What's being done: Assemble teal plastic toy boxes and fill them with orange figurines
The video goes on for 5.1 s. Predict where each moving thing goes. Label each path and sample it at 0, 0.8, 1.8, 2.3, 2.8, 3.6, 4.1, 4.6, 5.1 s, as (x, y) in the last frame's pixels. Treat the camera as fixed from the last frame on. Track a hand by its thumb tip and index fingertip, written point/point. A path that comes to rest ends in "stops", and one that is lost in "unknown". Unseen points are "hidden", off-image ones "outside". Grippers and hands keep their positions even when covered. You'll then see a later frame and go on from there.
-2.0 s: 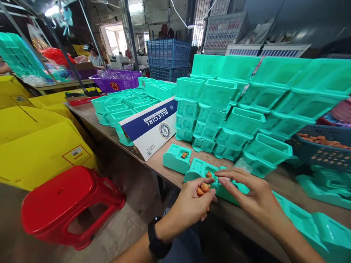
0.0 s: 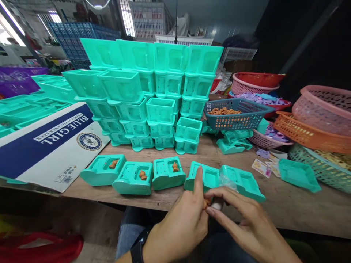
handful of orange figurines: (206, 203) (199, 196) (192, 241) (189, 250) (186, 260) hidden hidden hidden hidden
small white bottle in clear plastic: (218, 204) (236, 170) outside hidden hidden outside hidden hidden hidden
orange figurine: hidden hidden hidden hidden hidden (296, 261) (251, 175) (248, 177) (245, 178)
left hand: (203, 208)/(201, 172) (202, 173)/(199, 172) (202, 239)/(204, 241) outside/(187, 252) (195, 253)/(195, 247) (281, 249)/(275, 239) (279, 247)/(291, 248) (271, 234)/(279, 229) (278, 237)/(291, 231)
right hand: (208, 206)/(200, 197) (209, 183)/(207, 184) outside/(250, 260) (222, 228)/(220, 228) unknown

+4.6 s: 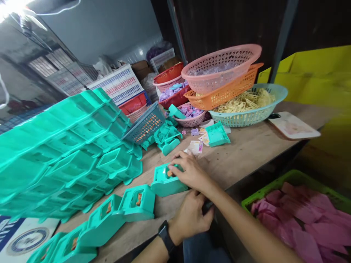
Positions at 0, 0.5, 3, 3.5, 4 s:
right hand: (169, 168)/(168, 172) (167, 175)/(166, 178) unknown

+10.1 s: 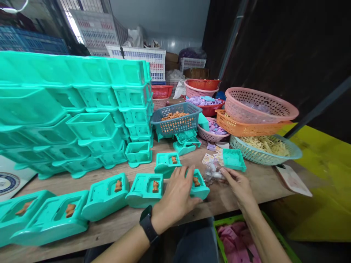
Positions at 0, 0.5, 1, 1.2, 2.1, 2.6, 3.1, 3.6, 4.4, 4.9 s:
teal plastic toy box: (168, 163) (168, 163) (168, 163) (168, 163) (168, 163) (168, 163) (168, 163) (168, 163) (168, 163) (174, 159)
clear plastic cover with sticker: hidden hidden hidden (203, 178) (200, 181) (198, 182) (196, 187) (196, 188) (192, 190) (190, 191)
left hand: (196, 198)/(195, 168) (202, 199)/(197, 169) (209, 198)/(198, 175) (209, 194)/(200, 175) (203, 190)/(202, 173) (201, 196)/(197, 170) (196, 202)/(199, 192) (191, 202)/(198, 199) (190, 197)/(191, 196) (173, 167)/(172, 154)
right hand: (220, 167)/(217, 168) (210, 174)/(204, 171) (206, 173)/(201, 174) (206, 172)/(200, 174) (203, 174)/(196, 175) (202, 180)/(193, 177) (219, 179)/(213, 181) (201, 184)/(202, 173) (195, 179)/(191, 171) (189, 164)/(192, 166)

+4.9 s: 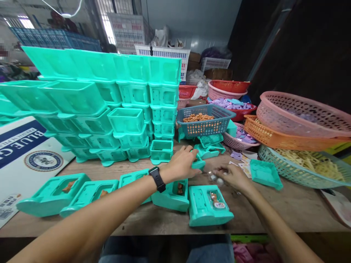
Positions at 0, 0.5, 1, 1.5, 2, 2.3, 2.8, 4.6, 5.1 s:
teal plastic toy box: (196, 163) (197, 168) (196, 169) (197, 171) (197, 171) (197, 170) (190, 168) (188, 168) (187, 171)
clear plastic cover with sticker: hidden (203, 157) (203, 158) (202, 156) (201, 158) (202, 155) (200, 157) (190, 160) (189, 163)
left hand: (198, 172)/(197, 157) (199, 173)/(196, 156) (199, 172)/(197, 160) (206, 162)/(198, 154) (204, 163)/(198, 154) (203, 163)/(198, 155) (198, 152)/(194, 153) (192, 156)/(190, 157) (193, 159)/(191, 160)
right hand: (213, 170)/(215, 173) (204, 153)/(207, 158) (203, 154)/(205, 158) (204, 154)/(205, 157) (204, 155)/(205, 158) (203, 154)/(203, 158) (196, 157)/(197, 156) unknown

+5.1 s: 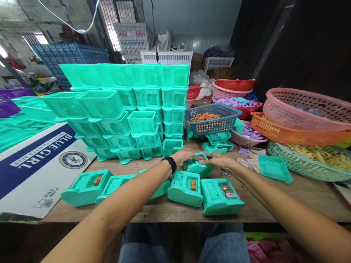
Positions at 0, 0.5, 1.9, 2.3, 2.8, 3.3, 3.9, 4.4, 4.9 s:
teal plastic toy box: (199, 167) (203, 164) (207, 160) (200, 160) (203, 164) stops
clear plastic cover with sticker: (200, 159) (203, 160) (208, 162) stops
clear plastic cover with sticker: hidden hidden hidden hidden hidden (230, 163) (207, 181) (207, 186) (207, 184)
left hand: (204, 156)/(201, 157) (201, 171)/(199, 151) (202, 171)/(209, 148) (194, 162)/(201, 158) (200, 153)/(202, 154) (207, 157)/(213, 150) (202, 194)/(197, 175) (206, 202)/(195, 181) (209, 196)/(198, 178)

